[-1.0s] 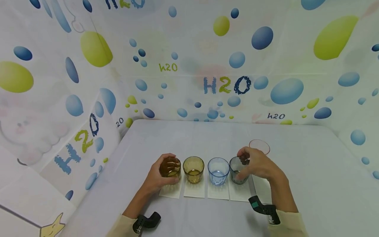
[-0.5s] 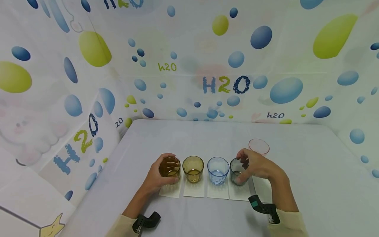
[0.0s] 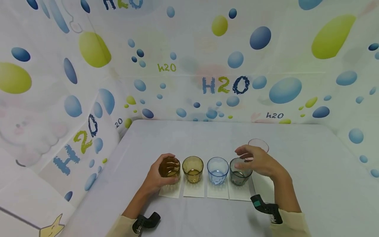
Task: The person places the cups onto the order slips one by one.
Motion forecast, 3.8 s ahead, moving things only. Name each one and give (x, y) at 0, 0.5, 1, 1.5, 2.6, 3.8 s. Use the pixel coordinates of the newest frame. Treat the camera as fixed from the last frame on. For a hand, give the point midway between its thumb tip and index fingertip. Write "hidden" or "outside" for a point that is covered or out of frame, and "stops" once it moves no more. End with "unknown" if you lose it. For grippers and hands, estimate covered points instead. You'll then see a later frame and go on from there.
right hand: (230, 159) (241, 141) (251, 140) (251, 143) (251, 145) (253, 146)

